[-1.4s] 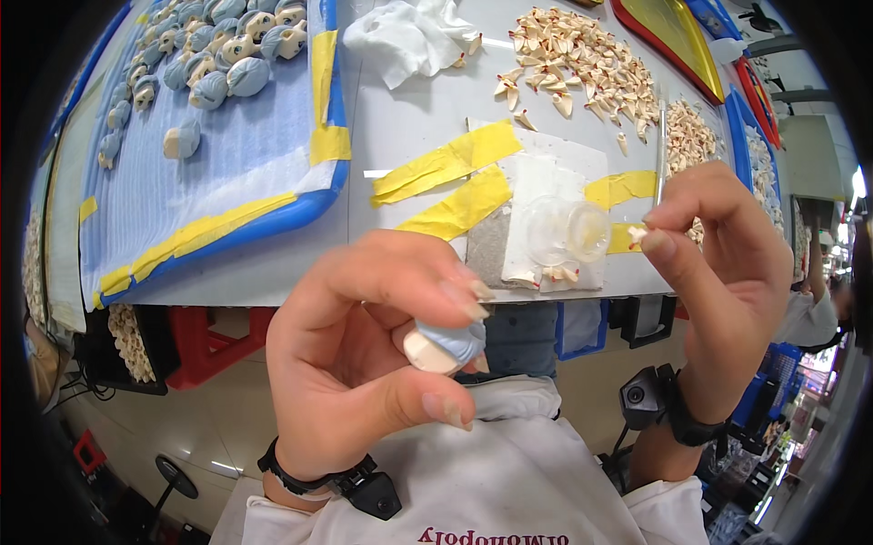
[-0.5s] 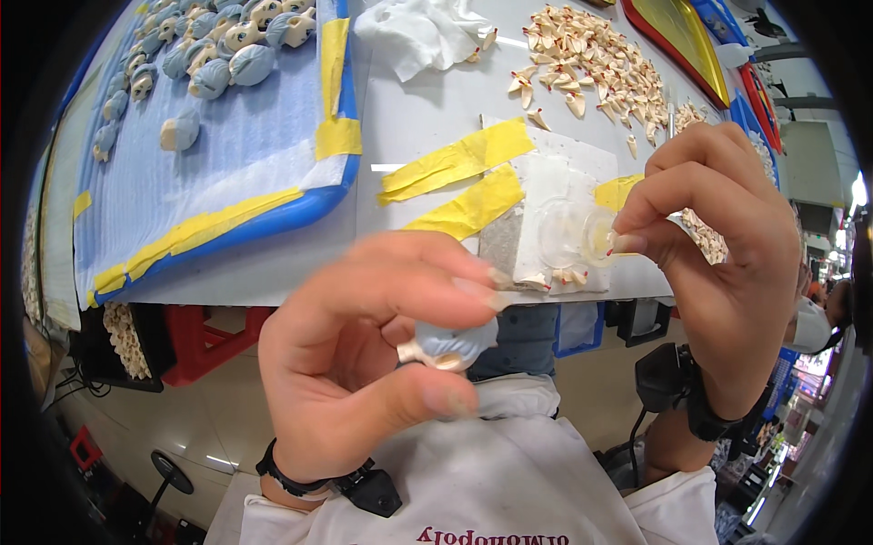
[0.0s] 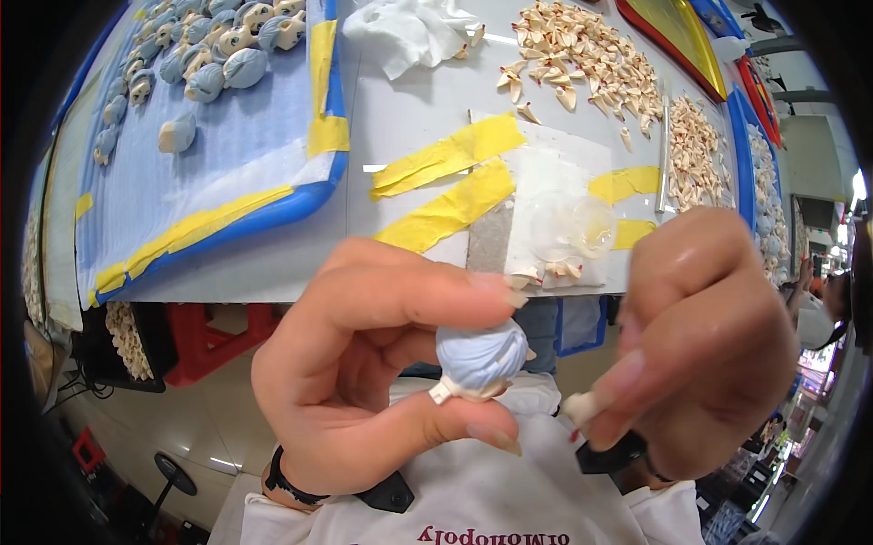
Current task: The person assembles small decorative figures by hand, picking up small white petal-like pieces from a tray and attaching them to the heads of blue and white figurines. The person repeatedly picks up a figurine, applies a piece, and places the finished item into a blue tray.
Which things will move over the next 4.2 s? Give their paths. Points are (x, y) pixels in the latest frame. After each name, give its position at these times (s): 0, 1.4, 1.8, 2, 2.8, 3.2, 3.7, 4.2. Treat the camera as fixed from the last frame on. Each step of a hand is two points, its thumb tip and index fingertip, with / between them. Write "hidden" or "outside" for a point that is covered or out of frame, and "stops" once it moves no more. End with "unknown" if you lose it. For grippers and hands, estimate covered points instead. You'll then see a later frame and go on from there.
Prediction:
blue-haired figurine head: (480, 357) (453, 336) (490, 370) (483, 362) (496, 342) (523, 373) (500, 368) (787, 235)
small cream ear piece: (578, 410) (462, 363) (454, 376) (439, 370) (449, 338) (479, 381) (463, 378) hidden
small cream ear piece: hidden hidden (704, 285) (695, 266) (601, 228) (561, 372) (532, 371) hidden
left hand: (521, 473)/(461, 304) (518, 425)/(451, 272) (528, 438)/(477, 330) (524, 445)/(475, 333) (536, 437)/(467, 275) (544, 466)/(488, 324) (526, 444)/(475, 320) (264, 212)/(224, 120)
right hand: (566, 383)/(619, 377) (713, 190)/(715, 177) (698, 295)/(716, 274) (692, 273)/(709, 251) (629, 248)/(651, 230) (569, 375)/(609, 365) (546, 383)/(584, 362) (776, 251)/(781, 227)

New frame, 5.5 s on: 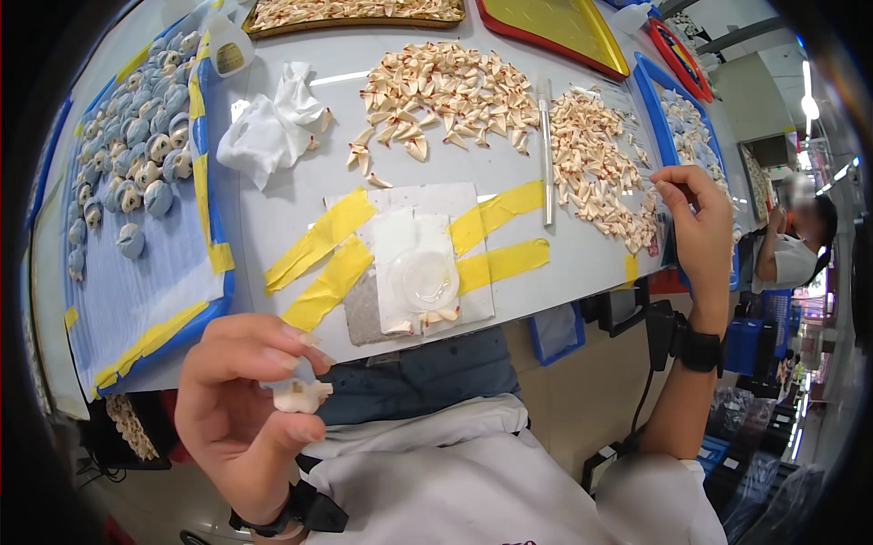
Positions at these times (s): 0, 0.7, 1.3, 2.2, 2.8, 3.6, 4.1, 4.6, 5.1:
blue-haired figurine head: (297, 387) (336, 403) (322, 397) (316, 407) (339, 401) (357, 407) (295, 401) (310, 413) (321, 415)
small cream ear piece: hidden hidden hidden (489, 254) (432, 287) (391, 419) (279, 399) (294, 412) (314, 403)
small cream ear piece: hidden hidden hidden hidden hidden hidden (491, 146) (580, 297) (469, 257)
left hand: (332, 434)/(268, 351) (366, 438)/(330, 387) (350, 440)/(314, 348) (356, 450)/(316, 371) (382, 470)/(342, 363) (412, 446)/(339, 377) (350, 470)/(296, 348) (313, 467)/(309, 375) (362, 481)/(335, 361)
right hand: (670, 185)/(663, 179) (637, 194)/(635, 184) (674, 213)/(668, 197) (511, 256)/(512, 235) (464, 283)/(455, 264) (511, 297)/(525, 275) (512, 138)/(506, 123) (579, 314)/(582, 275) (487, 262)/(494, 243)

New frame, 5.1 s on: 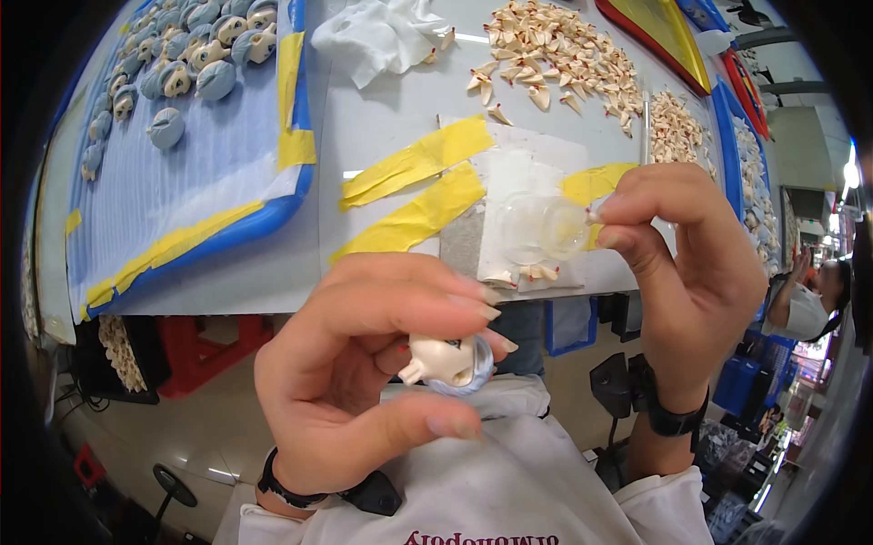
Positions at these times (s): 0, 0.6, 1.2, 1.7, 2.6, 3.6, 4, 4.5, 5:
blue-haired figurine head: (450, 361) (488, 345) (481, 353) (759, 233) hidden hidden hidden hidden hidden
blue-haired figurine head: (165, 128) (165, 128) (165, 128) (165, 128) (151, 127) (419, 314) (407, 310) (462, 336) (501, 388)
small cream ear piece: (426, 346) (449, 337) (439, 362) hidden hidden hidden hidden hidden hidden
small cream ear piece: (595, 215) (599, 257) (509, 354) hidden hidden hidden hidden hidden hidden
small cream ear piece: hidden hidden hidden hidden hidden (643, 217) (579, 238) (595, 313) (524, 394)
left hand: (498, 454)/(449, 295) (534, 430)/(469, 277) (504, 438)/(443, 306) (320, 269)/(282, 177) (153, 152)/(151, 141) (416, 355)/(397, 251) (417, 362)/(402, 254) (520, 440)/(458, 272) (523, 429)/(487, 345)
right hand: (608, 225)/(627, 207) (608, 266)/(634, 249) (509, 376)/(536, 365) (760, 242)/(756, 212) (737, 200)/(740, 191) (655, 219)/(670, 202) (601, 232)/(602, 214) (594, 306)/(628, 282) (522, 363)/(557, 373)

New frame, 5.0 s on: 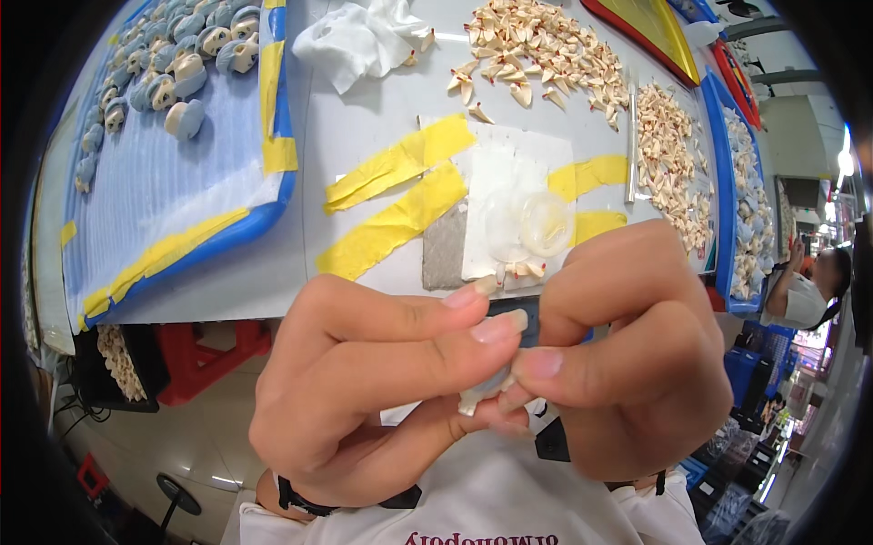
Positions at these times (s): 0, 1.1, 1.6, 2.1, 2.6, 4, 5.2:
blue-haired figurine head: (488, 381) (412, 321) (409, 360) (429, 326) (485, 347) (482, 367) hidden
blue-haired figurine head: (184, 120) (184, 120) (184, 120) (184, 120) (184, 120) (184, 120) (132, 165)
small cream ear piece: (510, 387) (434, 338) (371, 360) (388, 320) hidden (446, 377) hidden
small cream ear piece: hidden hidden (609, 204) (564, 232) (569, 229) (511, 366) hidden
left hand: (513, 422)/(474, 339) (454, 385)/(418, 273) (476, 436)/(395, 300) (497, 409)/(421, 276) (541, 408)/(461, 278) (514, 432)/(462, 319) (139, 174)/(145, 147)
right hand: (509, 356)/(541, 365) (690, 250)/(693, 223) (622, 223)/(634, 205) (595, 236)/(605, 226) (607, 259)/(623, 245) (516, 389)/(551, 359) (705, 205)/(706, 190)

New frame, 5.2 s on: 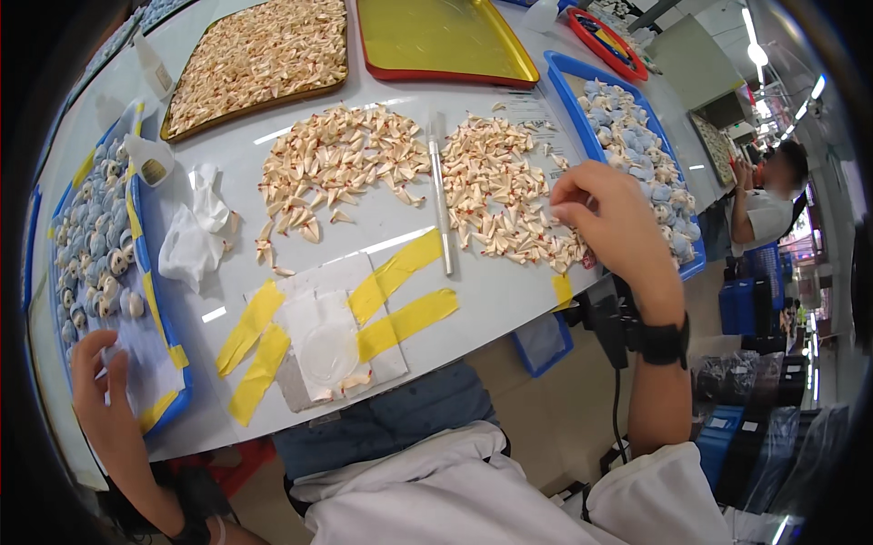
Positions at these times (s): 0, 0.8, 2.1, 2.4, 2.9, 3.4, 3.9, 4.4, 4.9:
blue-haired figurine head: (106, 360) (282, 456) (335, 478) (274, 448) (285, 453) (261, 460) (271, 468) (279, 457) (280, 455)
small cream ear piece: (555, 218) (398, 326) (345, 480) (299, 446) (316, 451) (303, 463) (292, 473) (279, 458) (278, 443)
small cream ear piece: hidden hidden hidden hidden hidden (515, 292) (485, 327) (359, 338) (353, 344)
left hand: (113, 362)/(109, 341) (326, 478)/(287, 429) (383, 492)/(317, 445) (348, 484)/(281, 424) (332, 470)/(287, 432) (318, 471)/(266, 432) (325, 485)/(273, 443) (330, 489)/(281, 444) (317, 496)/(294, 416)
right hand: (574, 209)/(572, 192) (417, 325)/(412, 308) (355, 447)/(345, 463) (424, 265)/(413, 241) (405, 191)/(409, 181) (522, 306)/(520, 270) (482, 334)/(487, 306) (396, 330)/(377, 330) (387, 335)/(377, 336)

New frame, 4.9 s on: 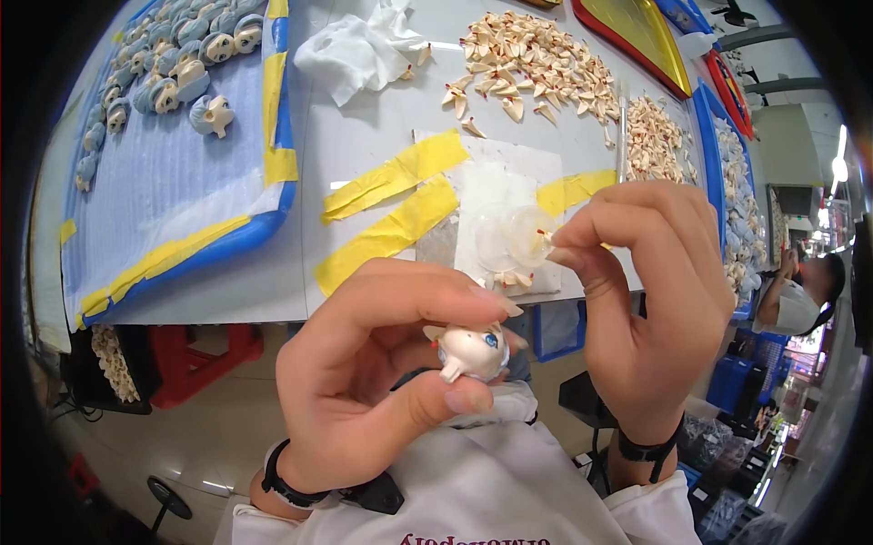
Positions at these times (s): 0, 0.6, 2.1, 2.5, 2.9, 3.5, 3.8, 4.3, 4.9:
blue-haired figurine head: (473, 352) (475, 382) hidden hidden hidden hidden hidden hidden hidden
blue-haired figurine head: (210, 116) (210, 116) (237, 275) (412, 363) (450, 352) (415, 335) (398, 314) (377, 311) (350, 349)
small cream ear piece: (435, 334) (437, 396) hidden hidden hidden hidden hidden hidden hidden
small cream ear piece: (547, 237) (505, 379) hidden hidden hidden hidden hidden hidden hidden
small cream ear piece: hidden hidden (670, 193) (692, 184) (705, 231) (683, 216) (667, 207) (639, 220) (647, 235)
left hand: (511, 424)/(458, 301) (501, 475)/(440, 334) (273, 320)/(229, 252) (434, 410)/(374, 347) (457, 412)/(446, 333) (457, 393)/(416, 300) (421, 351)/(406, 272) (419, 355)/(385, 265) (449, 441)/(389, 344)
right hand: (589, 241)/(600, 236) (522, 370)/(539, 369) (683, 197)/(689, 196) (703, 191)/(705, 192) (712, 239)/(699, 214) (682, 231)/(672, 223) (664, 210)/(682, 201) (638, 212)/(660, 205) (651, 229)/(661, 215)

